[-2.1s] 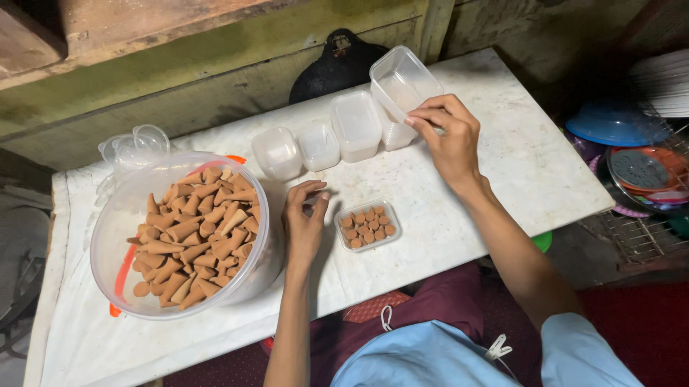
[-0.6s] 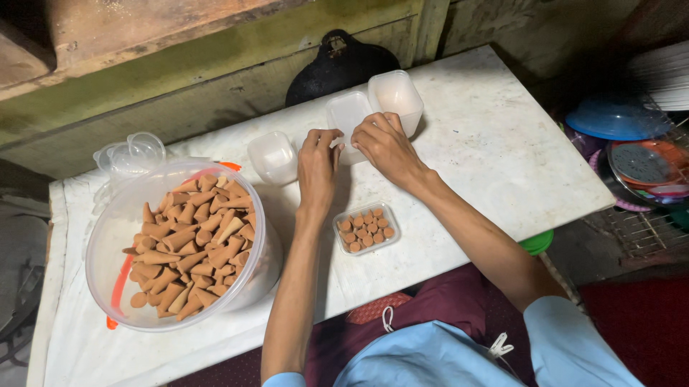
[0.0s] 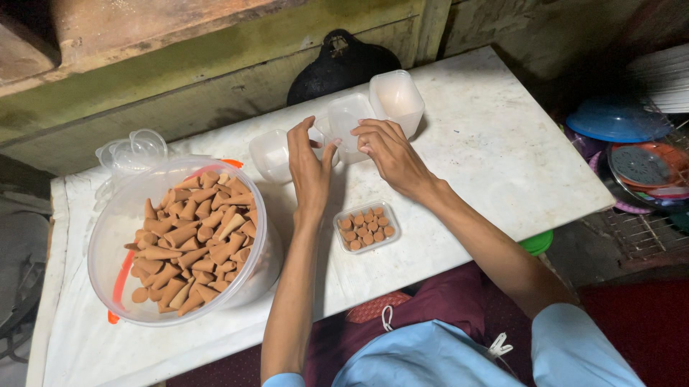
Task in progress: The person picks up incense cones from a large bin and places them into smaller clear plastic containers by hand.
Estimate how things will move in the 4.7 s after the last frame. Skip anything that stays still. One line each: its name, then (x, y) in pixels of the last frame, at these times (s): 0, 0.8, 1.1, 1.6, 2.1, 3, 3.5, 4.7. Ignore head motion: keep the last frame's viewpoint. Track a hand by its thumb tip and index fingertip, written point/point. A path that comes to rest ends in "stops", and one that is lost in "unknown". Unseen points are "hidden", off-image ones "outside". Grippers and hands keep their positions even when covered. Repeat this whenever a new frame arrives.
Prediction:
clear rectangular plastic lid: (349, 126) (371, 223) (368, 224) (367, 224) (368, 225) (366, 225) stops
left hand: (337, 142)/(312, 119) (344, 212)/(345, 213) (340, 216)/(338, 214) (333, 211)/(339, 213) (347, 203)/(341, 218) (334, 207)/(336, 229) (326, 217)/(330, 239) (351, 250)/(329, 214)
right hand: (360, 146)/(362, 149) (390, 208)/(386, 196) (383, 204)/(380, 196) (384, 202)/(378, 199) (361, 199)/(373, 209) (381, 197)/(384, 213) (389, 207)/(385, 214) (383, 244)/(376, 200)

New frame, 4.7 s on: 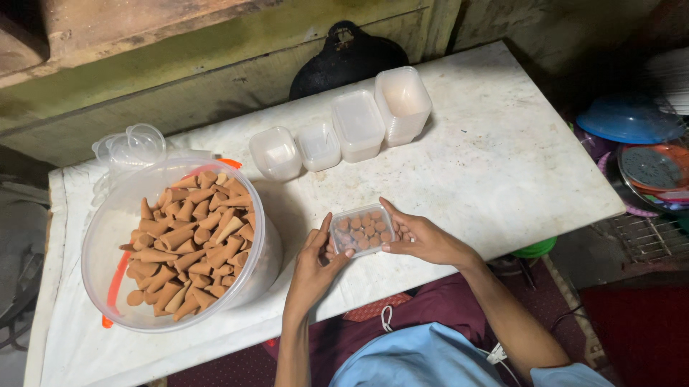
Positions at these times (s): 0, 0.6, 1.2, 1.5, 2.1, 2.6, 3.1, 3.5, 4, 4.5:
clear plastic container full of cones: (362, 231) (361, 231) (361, 233) (361, 233) (363, 232) (364, 236) (367, 236) (365, 235) (390, 220) (422, 200)
clear rectangular plastic lid: (362, 229) (361, 229) (362, 230) (362, 230) (364, 231) (364, 235) (367, 234) (365, 234) (390, 220) (423, 198)
left hand: (351, 253)/(330, 215) (358, 253)/(328, 215) (368, 253)/(330, 213) (347, 252)/(330, 217) (332, 216)/(335, 222) (348, 213)/(337, 224) (353, 210)/(341, 221) (337, 247)/(329, 225) (362, 238)/(357, 218) (386, 248)/(392, 232)
right hand: (384, 248)/(378, 201) (371, 253)/(378, 196) (389, 246)/(382, 202) (391, 242)/(381, 201) (372, 205)/(375, 206) (358, 212)/(378, 209) (381, 212)/(375, 208) (394, 225)/(385, 205) (391, 251)/(396, 212) (416, 232)/(433, 197)

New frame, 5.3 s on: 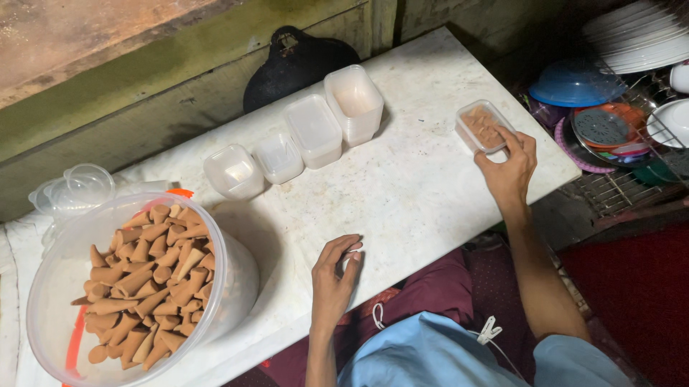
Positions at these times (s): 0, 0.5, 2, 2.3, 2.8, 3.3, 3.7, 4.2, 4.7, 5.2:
clear rectangular plastic container: (354, 94) (354, 94) (350, 93) (350, 89) (339, 102) (328, 217) (323, 240) (323, 255) (318, 260) (318, 260)
left hand: (357, 253)/(361, 239) (356, 253)/(362, 239) (325, 114)/(324, 100) (335, 115)/(326, 98) (313, 127)/(309, 106) (298, 224)/(295, 212) (298, 255)/(290, 232) (290, 266)/(291, 252) (280, 268)/(280, 251) (230, 358)/(232, 326)
right hand: (482, 155)/(498, 126) (490, 148)/(506, 119) (375, 98)/(375, 94) (374, 98)/(376, 88) (375, 116)/(372, 101) (356, 200)/(350, 188) (347, 220)/(343, 206) (350, 234)/(342, 221) (350, 224)/(343, 208) (268, 228)/(261, 223)

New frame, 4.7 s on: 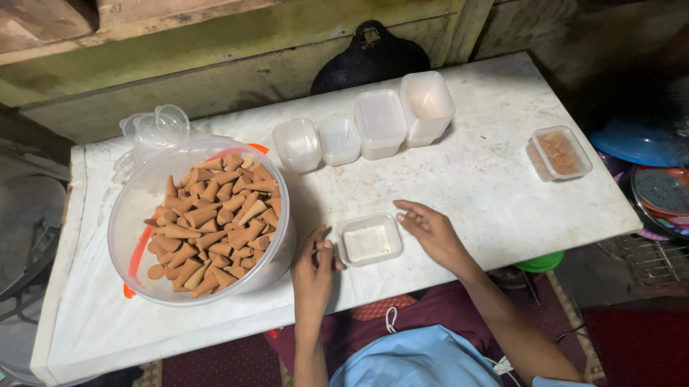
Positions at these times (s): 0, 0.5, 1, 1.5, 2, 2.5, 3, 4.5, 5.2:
brown incense cone: hidden hidden hidden hidden (299, 289) (348, 247) hidden (342, 237) (342, 237)
brown incense cone: hidden hidden hidden hidden (323, 201) (374, 229) (358, 232) (352, 234) (352, 234)
left hand: (326, 242)/(328, 227) (289, 303)/(293, 276) (212, 250)/(211, 235) (192, 254)/(189, 235) (308, 295)/(302, 276) (347, 246)/(348, 245) (343, 238)/(344, 237) (341, 302)/(341, 282) (202, 220)/(192, 219)
right hand: (399, 219)/(394, 203) (344, 196)/(337, 190) (247, 216)/(237, 206) (252, 211)/(246, 207) (327, 204)/(313, 184) (375, 229)/(370, 225) (362, 231)/(364, 234) (337, 197)/(337, 188) (270, 168)/(262, 181)

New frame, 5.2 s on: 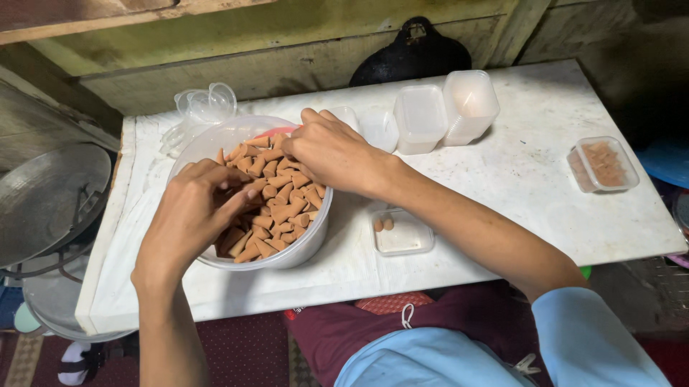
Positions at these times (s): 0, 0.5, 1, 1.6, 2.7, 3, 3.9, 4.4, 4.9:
brown incense cone: hidden hidden hidden (245, 193) (401, 217) (401, 222) hidden hidden hidden
brown incense cone: hidden hidden hidden (296, 160) (417, 218) stops
left hand: (254, 191)/(243, 189) (254, 198)/(243, 200) (247, 197)/(240, 192) (252, 202)/(248, 195) (403, 219)/(403, 218) (402, 222)/(402, 222) (400, 225)/(400, 216) (397, 226)/(399, 215) (401, 221)/(398, 212)
right hand: (318, 149)/(309, 161) (327, 152)/(312, 166) (302, 167)/(299, 160) (300, 167)/(298, 160) (422, 219)/(420, 219) (414, 222)/(414, 220) (413, 218)/(414, 218) (415, 217)/(416, 216) (418, 215)/(415, 210)

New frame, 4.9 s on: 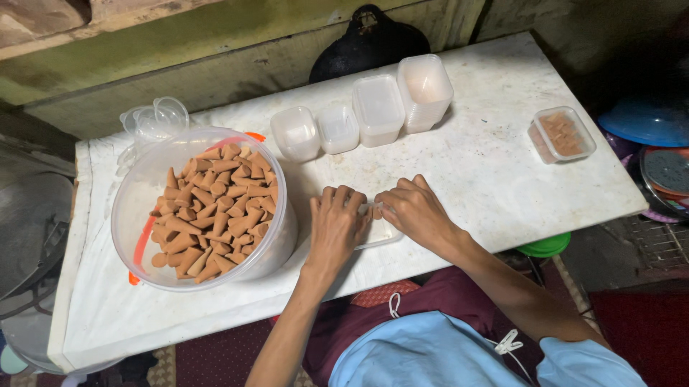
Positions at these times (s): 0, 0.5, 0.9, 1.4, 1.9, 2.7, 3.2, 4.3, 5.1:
brown incense cone: hidden hidden hidden hidden (146, 217) (165, 220) (336, 262) hidden hidden
brown incense cone: hidden hidden hidden hidden hidden (218, 194) (339, 213) (357, 226) (358, 225)
left hand: (367, 216)/(362, 208) (340, 254)/(359, 235) (193, 245)/(197, 220) (163, 238)/(177, 209) (153, 224)/(142, 214) (177, 226)/(157, 220) (344, 269)/(340, 261) (349, 229)/(347, 224) (351, 232)/(345, 227)
right hand: (383, 208)/(380, 204) (335, 166)/(339, 163) (242, 213)/(236, 203) (236, 222)/(223, 225) (195, 233)/(195, 222) (217, 206)/(207, 192) (340, 217)/(325, 191) (363, 224)/(369, 230) (363, 225)/(368, 230)

